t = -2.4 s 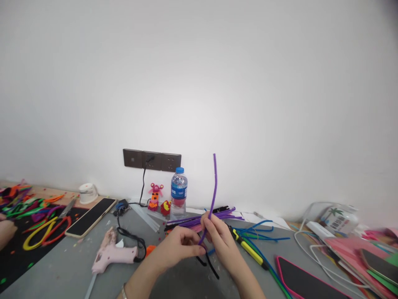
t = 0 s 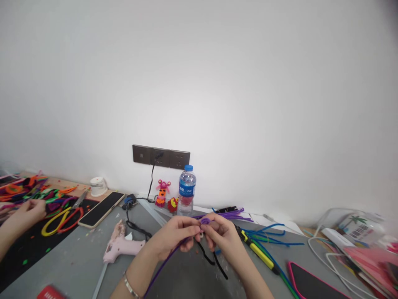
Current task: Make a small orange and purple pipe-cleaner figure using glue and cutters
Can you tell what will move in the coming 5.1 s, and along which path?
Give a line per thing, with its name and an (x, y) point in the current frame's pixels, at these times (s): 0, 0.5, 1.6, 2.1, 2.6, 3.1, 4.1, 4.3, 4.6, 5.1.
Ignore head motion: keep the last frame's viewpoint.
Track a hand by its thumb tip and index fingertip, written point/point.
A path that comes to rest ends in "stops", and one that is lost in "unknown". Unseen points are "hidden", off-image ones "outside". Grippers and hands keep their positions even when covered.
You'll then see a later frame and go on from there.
purple pipe cleaner with spiral end: (183, 241) (186, 222) (212, 211) (224, 214) (213, 233) (209, 242) (198, 244) (190, 237) (193, 232) (188, 204)
left hand: (203, 225)/(201, 237) (188, 210)/(195, 216) (211, 231)/(205, 236) (203, 218)/(199, 224) (196, 211)/(191, 216) (194, 211)/(192, 216) (202, 221)/(197, 215) (203, 223)/(199, 214) (202, 230)/(200, 227) (197, 212)/(197, 213)
right hand: (201, 223)/(201, 227) (210, 215)/(212, 219) (206, 218)/(205, 222) (208, 214)/(208, 218) (201, 222)/(200, 230) (202, 219)/(198, 222) (201, 220)/(202, 226) (202, 219)/(204, 225) (212, 215)/(212, 219) (204, 220)/(206, 226)

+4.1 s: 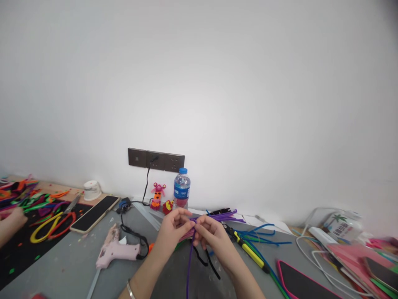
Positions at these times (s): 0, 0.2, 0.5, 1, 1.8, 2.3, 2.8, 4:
purple pipe cleaner with spiral end: (192, 245) (184, 238) (187, 234) (183, 206) (189, 210) (191, 219) (209, 219) (195, 247)
left hand: (196, 222)/(192, 217) (197, 224)/(194, 216) (195, 231)/(194, 229) (191, 214)/(192, 215) (194, 225)/(194, 228) (198, 240)/(189, 224) (194, 225)/(187, 217) (195, 226)/(192, 227)
right hand: (195, 221)/(196, 228) (196, 220)/(198, 226) (205, 216)/(206, 221) (198, 221)/(199, 227) (192, 230)/(196, 235) (193, 226)/(194, 235) (196, 222)/(196, 225) (192, 232)/(195, 233)

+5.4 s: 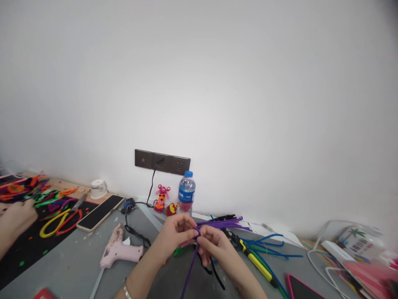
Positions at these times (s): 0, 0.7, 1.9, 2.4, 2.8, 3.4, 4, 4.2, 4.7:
purple pipe cleaner with spiral end: (195, 252) (192, 253) (193, 249) (195, 247) (205, 235) (202, 246) (214, 240) (213, 247) (207, 257)
orange coiled pipe-cleaner piece: (161, 261) (161, 261) (161, 261) (161, 261) (161, 261) (166, 254) (205, 239) (199, 232) (189, 228)
left hand: (201, 232)/(195, 228) (198, 229)/(194, 217) (194, 218)/(193, 219) unknown
right hand: (196, 236)/(199, 242) (199, 229)/(203, 236) (200, 226)/(203, 234) (205, 223)/(209, 230) (210, 222)/(214, 232) (213, 222)/(215, 229) (224, 220)/(224, 226) (220, 222)/(220, 228) (208, 230)/(207, 236)

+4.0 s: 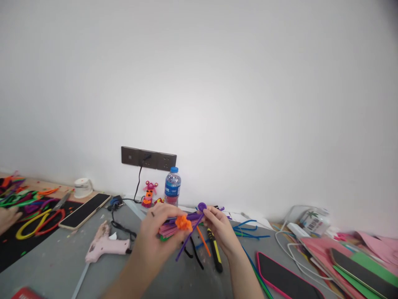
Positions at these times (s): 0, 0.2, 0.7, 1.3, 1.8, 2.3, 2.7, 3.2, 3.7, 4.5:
purple pipe cleaner with spiral end: (195, 227) (193, 232) (187, 240) (192, 247) (197, 240) (197, 241) (196, 261) (176, 264) stops
orange coiled pipe-cleaner piece: (183, 223) (182, 220) (173, 218) (178, 225) (179, 224) (180, 226) (172, 218) (171, 217) (178, 220) (185, 232)
yellow and black pliers: (215, 246) (215, 246) (215, 246) (215, 246) (215, 246) (215, 246) (215, 246) (215, 246) (216, 233) hidden
left hand: (184, 227)/(184, 220) (184, 217)/(180, 207) (171, 211)/(172, 207) (181, 229)/(180, 213) (180, 225)/(181, 212) (183, 226)/(178, 214) (177, 217)/(174, 214) (177, 217)/(170, 216) (181, 223)/(177, 216) (189, 235)/(184, 232)
right hand: (204, 209)/(204, 215) (201, 211)/(201, 216) (189, 218)/(189, 223) (188, 222)/(189, 228) (194, 213)/(196, 219) (194, 214)/(197, 222) (181, 240)/(186, 246) (209, 218)/(211, 225) (214, 241)/(219, 224) unknown

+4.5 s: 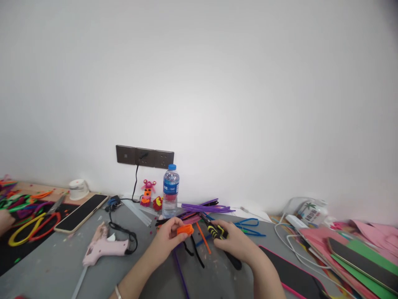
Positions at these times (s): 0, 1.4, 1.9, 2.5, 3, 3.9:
orange coiled pipe-cleaner piece: (185, 230) (165, 208) (165, 210) (165, 210) (168, 210) (160, 223)
yellow and black pliers: hidden (188, 222) (189, 223) (189, 224) (194, 219) (200, 218)
left hand: (189, 233)/(184, 230) (167, 210)/(166, 207) (167, 210)/(165, 209) (167, 211)/(165, 209) (170, 211)/(168, 207) (177, 218)/(165, 227)

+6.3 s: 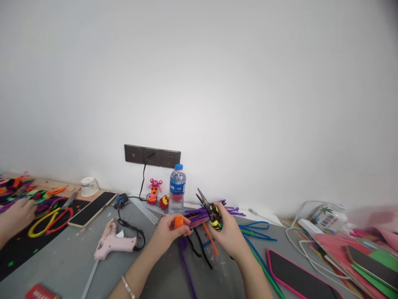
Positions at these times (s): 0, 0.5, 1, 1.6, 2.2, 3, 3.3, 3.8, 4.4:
yellow and black pliers: (215, 217) (210, 226) (204, 232) (204, 230) (222, 212) (220, 221) (220, 223) (223, 229) (223, 229)
left hand: (190, 225)/(188, 224) (181, 216)/(181, 225) (180, 221)/(184, 218) (179, 221)/(182, 217) (182, 221)/(184, 225) (185, 228)/(191, 220) (184, 226)/(190, 224) (181, 222)/(184, 222) (185, 223)/(183, 226)
right hand: (212, 224)/(208, 209) (211, 235)/(204, 224) (208, 242)/(198, 229) (207, 238)/(200, 230) (217, 215)/(219, 202) (213, 224)/(223, 216) (213, 225)/(222, 216) (195, 226)/(192, 229) (188, 242)/(187, 237)

